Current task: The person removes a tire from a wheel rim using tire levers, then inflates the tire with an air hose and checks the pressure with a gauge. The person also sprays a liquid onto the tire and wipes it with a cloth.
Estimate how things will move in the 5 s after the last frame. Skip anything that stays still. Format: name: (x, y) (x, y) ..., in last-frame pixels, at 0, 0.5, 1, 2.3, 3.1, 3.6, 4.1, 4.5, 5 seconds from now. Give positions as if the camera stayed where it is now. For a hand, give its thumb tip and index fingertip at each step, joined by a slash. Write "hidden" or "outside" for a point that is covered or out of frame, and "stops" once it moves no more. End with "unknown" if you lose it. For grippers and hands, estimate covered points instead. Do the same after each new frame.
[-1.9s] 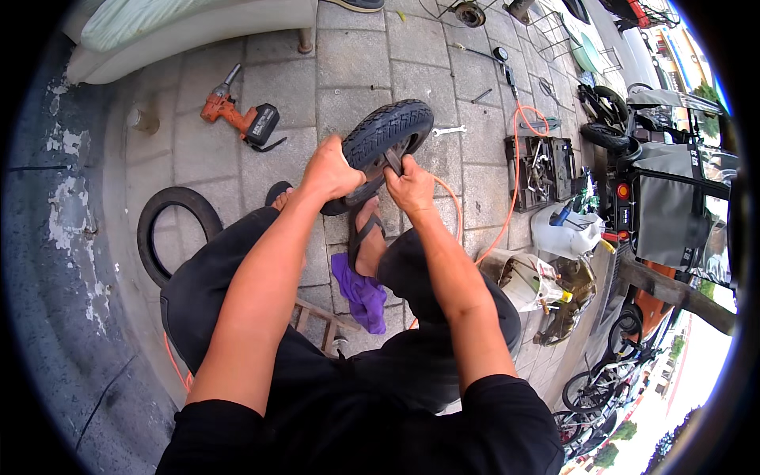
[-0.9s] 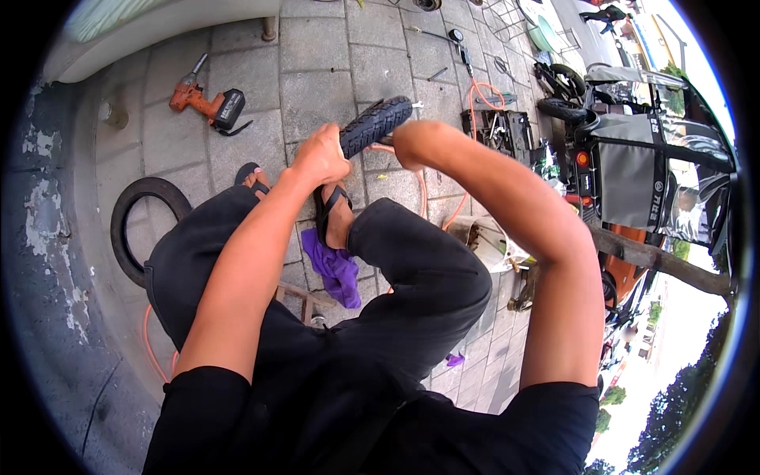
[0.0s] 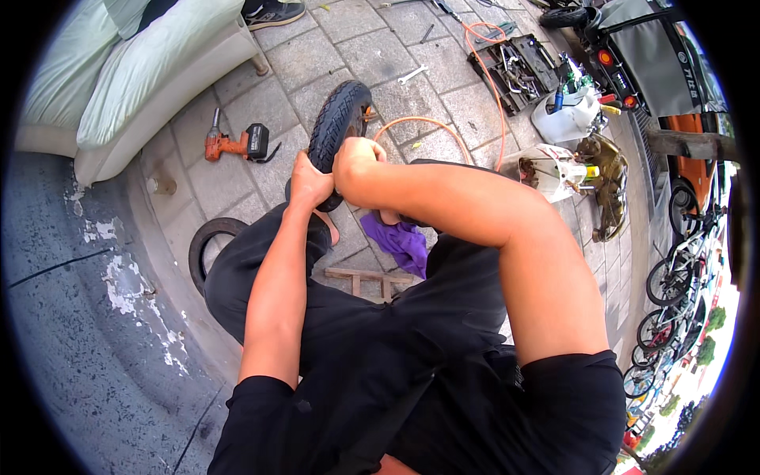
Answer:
wheel with black tire: (337, 133) (343, 128) (342, 112) (371, 114) (383, 107) (372, 75) (360, 87) (360, 89) (376, 78)
short metal tire lever: (374, 127) (364, 132) (340, 128) (410, 154) (472, 88) (492, 67) hidden hidden hidden
long flat metal tire lever: hidden hidden hidden hidden hidden (486, 33) (486, 33) (489, 34) (502, 31)
left hand: (343, 165)/(313, 155) (331, 151)/(320, 135) (325, 135)/(319, 122) (371, 149)/(345, 132) (371, 125)/(355, 109) (351, 91)/(340, 75) (345, 99)/(330, 79) (342, 101)/(328, 80) (361, 100)/(346, 79)
right hand: (372, 190)/(368, 179) (356, 139)/(377, 146) (331, 125)/(342, 140) (428, 166)/(439, 159) (469, 223)/(473, 228) (489, 66)/(493, 71) (474, 24)/(479, 28) (477, 26)/(478, 29) (509, 8)/(512, 13)

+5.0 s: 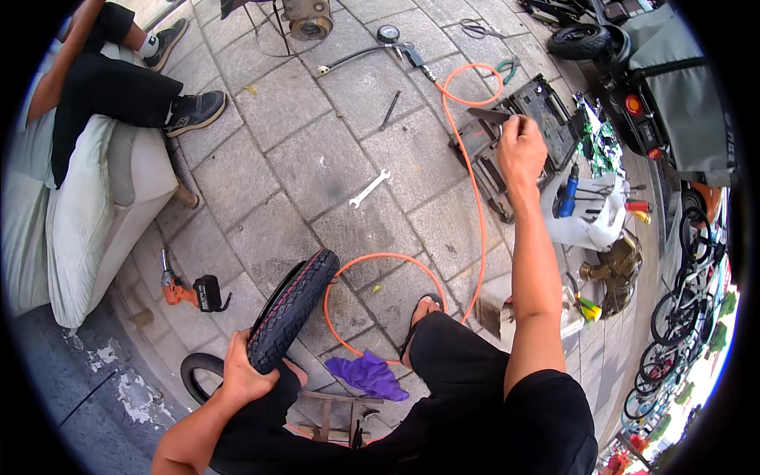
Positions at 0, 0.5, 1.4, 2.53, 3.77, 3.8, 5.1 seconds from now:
wheel with black tire: (291, 311) (274, 382) (254, 358) (252, 343) (253, 385) (253, 385) (246, 353)
long flat metal tire lever: (499, 119) (580, 451) (297, 324) (279, 317) (240, 345) (240, 344) (289, 323)
left hand: (273, 368)/(253, 334) (263, 401)/(247, 375) (243, 369)/(237, 356) (238, 360)/(230, 345) (255, 400)/(235, 378) (255, 401)/(234, 379) (227, 365)/(223, 356)

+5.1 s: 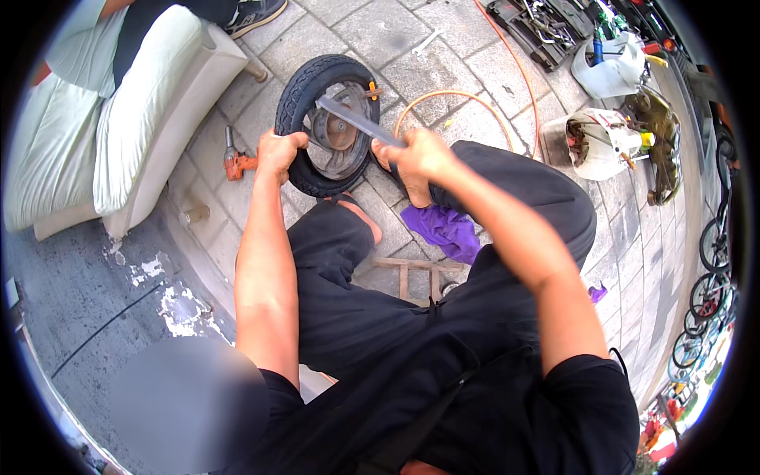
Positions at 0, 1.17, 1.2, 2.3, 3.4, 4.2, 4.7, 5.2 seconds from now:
wheel with black tire: (329, 125) (327, 130) (329, 131) (323, 152) (322, 137) (326, 131) (333, 126) (343, 122)
long flat metal tire lever: (370, 127) (373, 116) (374, 116) (258, 89) (367, 135) (345, 146) (348, 138) (356, 135)
left hand: (304, 141)/(300, 136) (307, 146)/(301, 143) (309, 147)/(302, 143) (320, 167)/(296, 156) (301, 138)/(295, 135) (306, 129)/(297, 128) (318, 116)/(301, 120) (330, 113)/(309, 118)
right hand: (382, 154)/(402, 150) (414, 140)/(406, 118) (424, 141)/(403, 109) (262, 86)/(260, 84) (384, 157)/(394, 159) (348, 165)/(356, 180) (349, 157)/(349, 178) (353, 154)/(356, 174)

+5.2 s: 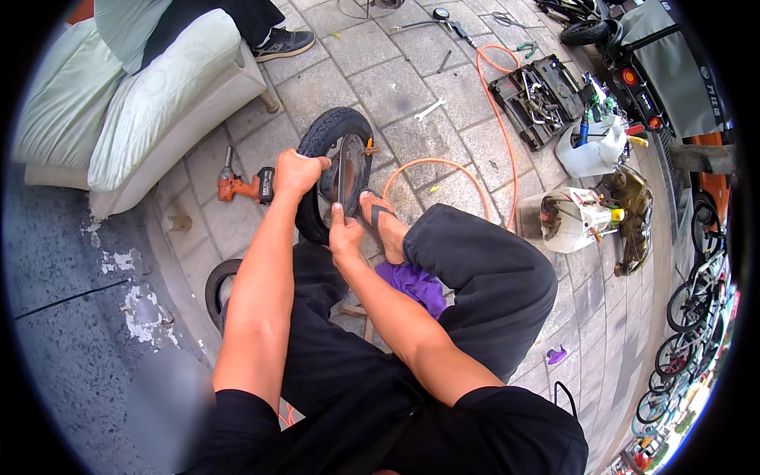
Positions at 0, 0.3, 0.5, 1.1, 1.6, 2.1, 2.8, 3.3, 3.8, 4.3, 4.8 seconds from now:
wheel with black tire: (335, 173) (330, 179) (330, 181) (324, 180) (323, 179) (320, 176) (324, 177) (330, 172) (323, 179) (323, 184) (312, 191)
long flat metal tire lever: (343, 188) (340, 192) (358, 186) (359, 183) (353, 184) (344, 185) (341, 185) (347, 181) (354, 171) (344, 188) (336, 190)
left hand: (325, 163)/(304, 163) (321, 169)/(301, 167) (318, 173)/(297, 170) (309, 172)/(292, 172) (308, 166)/(294, 170) (305, 166)/(290, 168) (309, 166)/(293, 171) (311, 158)/(296, 163) (306, 169)/(288, 172) (307, 170)/(290, 174) (288, 183)/(275, 187)
right hand: (338, 205)/(337, 224) (337, 202)/(328, 227) (362, 201)/(371, 217) (364, 205)/(366, 208) (356, 208)/(364, 218) (350, 207)/(361, 214) (343, 206)/(348, 222) (346, 200)/(350, 215) (370, 186)/(380, 202) (347, 212)/(352, 210) (345, 220)/(350, 206)

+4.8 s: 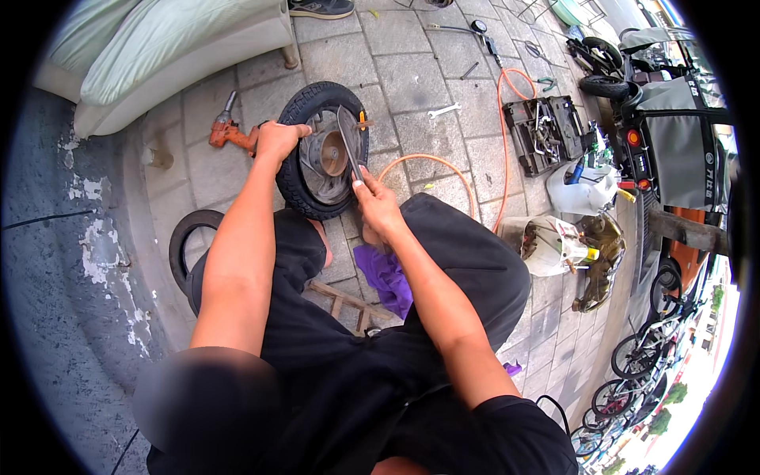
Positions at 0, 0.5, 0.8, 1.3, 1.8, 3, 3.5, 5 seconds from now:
wheel with black tire: (323, 150) (331, 146) (319, 178) (364, 197) (363, 195) (363, 195) (363, 195) (364, 188)
long flat metal tire lever: (351, 154) (401, 193) (452, 248) (394, 251) (371, 284) (347, 263) (352, 259) (394, 133)
left hand: (307, 131)/(289, 133) (321, 134)/(303, 133) (291, 175)/(286, 179) (351, 237)/(352, 244) (351, 248)/(362, 252) (337, 240)/(346, 249) (348, 240)/(351, 245) (327, 160)/(327, 158)
right hand: (354, 186)/(359, 175) (396, 225)/(396, 213) (443, 268)/(441, 249) (405, 280)/(401, 286) (363, 305)/(368, 293) (343, 280)/(347, 270) (349, 275)/(352, 267) (406, 161)/(417, 150)

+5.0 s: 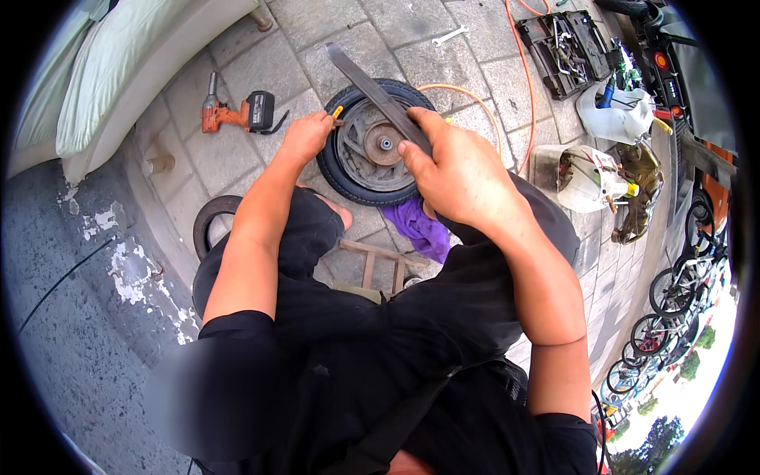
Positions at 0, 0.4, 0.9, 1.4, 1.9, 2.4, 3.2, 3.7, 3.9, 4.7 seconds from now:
wheel with black tire: (378, 142) (379, 140) (376, 137) (385, 125) (391, 140) (377, 140) (380, 152) (348, 184) (352, 184) (358, 168)
long flat metal tire lever: (389, 109) (390, 103) (402, 91) (411, 110) (495, 118) (458, 136) (481, 208) (466, 223) (456, 222) (408, 232)
left hand: (328, 126)/(328, 123) (327, 128)/(329, 124) (317, 121)/(322, 116) (375, 122)/(375, 127) (505, 159)/(479, 141) (343, 145)/(324, 146) (371, 170)/(338, 149) (355, 211)/(316, 192) (359, 219)/(321, 204) (357, 218)/(328, 200)
right hand: (409, 147)/(423, 123) (414, 146)/(425, 123) (425, 134)/(431, 108) (443, 189)/(441, 149) (494, 191)/(496, 152) (473, 187)/(475, 140) (481, 248)/(479, 223) (470, 258)/(465, 242) (463, 254)/(462, 242) (407, 171)/(385, 148)

